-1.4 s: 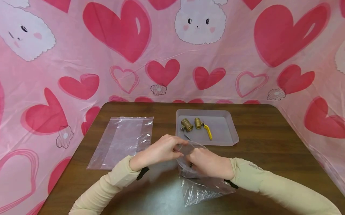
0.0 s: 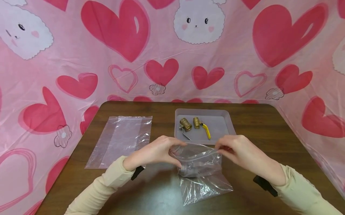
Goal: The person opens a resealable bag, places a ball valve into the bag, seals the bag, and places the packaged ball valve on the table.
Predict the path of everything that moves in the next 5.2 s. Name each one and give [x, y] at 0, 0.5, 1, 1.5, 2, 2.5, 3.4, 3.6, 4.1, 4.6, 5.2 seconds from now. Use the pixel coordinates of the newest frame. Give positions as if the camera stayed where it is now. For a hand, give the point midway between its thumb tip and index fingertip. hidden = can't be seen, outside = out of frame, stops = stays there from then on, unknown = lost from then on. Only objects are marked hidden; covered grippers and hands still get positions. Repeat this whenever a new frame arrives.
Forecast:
silver ball valve: [190, 170] [189, 170] [185, 169] [183, 168] stops
clear resealable bag: [202, 173] [202, 172] [197, 163] [196, 159] stops
left hand: [184, 157] [179, 149] [175, 147] [175, 143] [174, 141] [171, 138] [176, 137] [176, 136] [181, 139] [182, 137] [187, 138]
right hand: [218, 154] [223, 152] [221, 148] [224, 146] [225, 142] [228, 142] [222, 140] [220, 142] [220, 142] [216, 142] [211, 140]

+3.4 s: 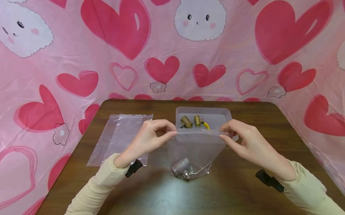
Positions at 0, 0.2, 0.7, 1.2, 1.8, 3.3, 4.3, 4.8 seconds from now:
left hand: [177, 135] [176, 135] [181, 137] [183, 136] [187, 136] [193, 142] [186, 141] [180, 136]
right hand: [223, 138] [221, 140] [221, 141] [217, 141] [212, 139] [200, 144] [214, 142] [221, 144]

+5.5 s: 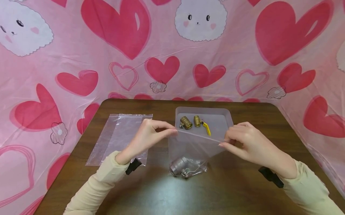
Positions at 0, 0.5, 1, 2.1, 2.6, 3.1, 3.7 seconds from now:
silver ball valve: [180, 166] [179, 166] [178, 166] [178, 166] [179, 167] [190, 177] [204, 181]
clear resealable bag: [194, 153] [193, 152] [193, 152] [192, 151] [189, 147] [198, 151] [212, 155]
left hand: [177, 133] [175, 133] [178, 135] [170, 133] [167, 125] [174, 124] [181, 130]
right hand: [226, 150] [229, 148] [223, 159] [204, 163] [202, 165] [214, 169] [228, 174]

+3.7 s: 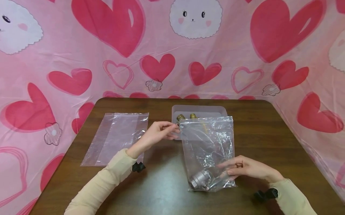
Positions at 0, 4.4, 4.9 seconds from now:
silver ball valve: [201, 179] [247, 142] [247, 142]
clear resealable bag: [209, 153] [250, 126] [251, 126]
left hand: [177, 129] [166, 146] [164, 144]
right hand: [225, 171] [280, 135] unknown

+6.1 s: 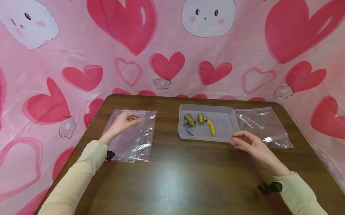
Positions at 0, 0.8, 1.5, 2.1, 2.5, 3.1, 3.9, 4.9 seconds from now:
clear resealable bag: [133, 135] [133, 135] [133, 135] [133, 135] [133, 135] [132, 133] [146, 133] [176, 144]
left hand: [139, 120] [126, 115] [123, 113] [122, 113] [123, 112] [125, 112] [135, 108] [157, 114]
right hand: [235, 140] [188, 154] [162, 155] [153, 152] [151, 152] [148, 153] [160, 155] [191, 163]

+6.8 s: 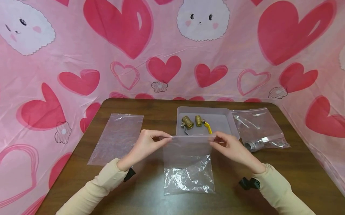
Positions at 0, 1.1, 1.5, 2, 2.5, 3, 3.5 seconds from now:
clear resealable bag: [189, 164] [186, 168] [186, 169] [186, 170] [186, 170] [187, 172] [187, 173]
left hand: [172, 141] [174, 144] [175, 146] [179, 148] [180, 146] [185, 150] [185, 152]
right hand: [210, 144] [206, 149] [204, 152] [204, 152] [203, 151] [201, 153] [200, 154]

